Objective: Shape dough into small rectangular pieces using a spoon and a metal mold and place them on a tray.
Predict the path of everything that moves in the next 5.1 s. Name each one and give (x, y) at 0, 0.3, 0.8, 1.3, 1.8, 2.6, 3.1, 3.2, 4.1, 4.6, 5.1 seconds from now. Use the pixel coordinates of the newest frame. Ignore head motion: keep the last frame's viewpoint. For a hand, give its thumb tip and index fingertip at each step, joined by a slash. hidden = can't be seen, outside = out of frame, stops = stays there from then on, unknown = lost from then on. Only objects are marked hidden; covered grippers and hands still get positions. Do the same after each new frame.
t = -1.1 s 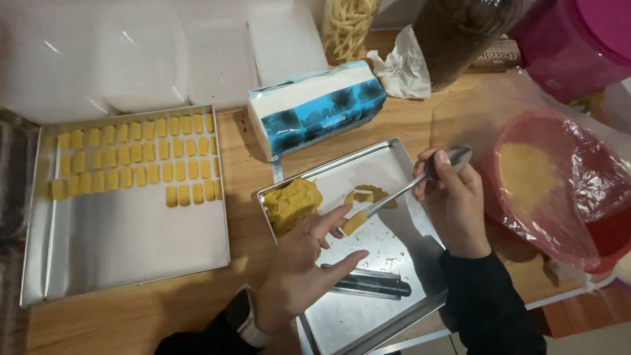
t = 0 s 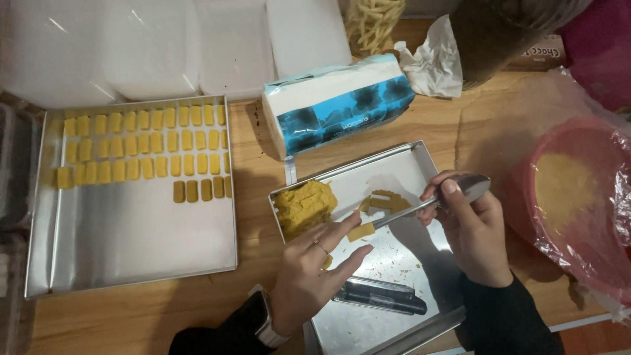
metal spoon: (426, 204) (423, 205) (420, 208) (418, 213) (417, 218) (419, 222) (429, 210) (427, 210) (419, 229) (409, 246) (423, 221)
small rectangular yellow dough piece: (361, 232) (360, 234) (358, 240) (358, 257) (364, 266) (370, 272) (365, 236) (362, 235) (381, 295) (384, 317) (373, 270)
left hand: (368, 252)/(360, 215) (365, 251)/(357, 218) (361, 250)/(364, 225) (378, 277)/(381, 237) (380, 288)/(388, 247) (374, 298)/(387, 255) (361, 258)/(356, 222) (359, 253)/(356, 224) (375, 324)/(399, 279) (383, 338)/(405, 306) (380, 301)/(380, 236)
right hand: (447, 185)/(430, 186) (445, 186)/(430, 187) (436, 192)/(420, 194) (435, 193)/(419, 191) (431, 196)/(418, 195) (433, 197)/(420, 197) (449, 189)/(441, 189) (448, 189)/(439, 189) (421, 205)/(409, 205) (403, 221)/(393, 227) (432, 195)/(420, 195)

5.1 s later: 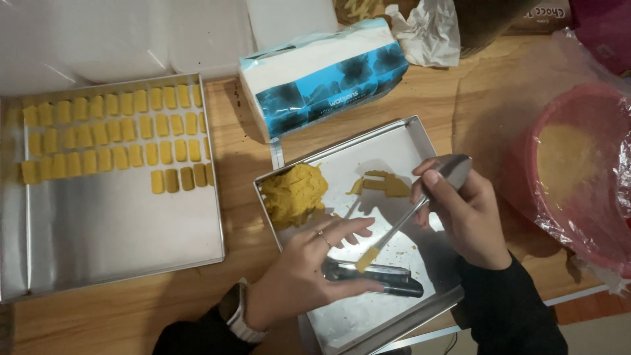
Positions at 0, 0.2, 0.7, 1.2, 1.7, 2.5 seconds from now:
metal spoon: (419, 205) (415, 201) (415, 196) (418, 195) (440, 178) (447, 172)
small rectangular yellow dough piece: (367, 258) (352, 241) (347, 230) (343, 228) (313, 209) hidden
left hand: (375, 293)/(374, 223) (367, 257)/(362, 224) (355, 242)/(352, 225) (347, 243)/(345, 219) (324, 217)/(320, 192) (113, 185)/(112, 180)
right hand: (428, 177)/(415, 177) (432, 175)/(420, 173) (434, 174)/(423, 173) (437, 171)/(428, 174) (463, 156)/(460, 159) (476, 150)/(472, 152)

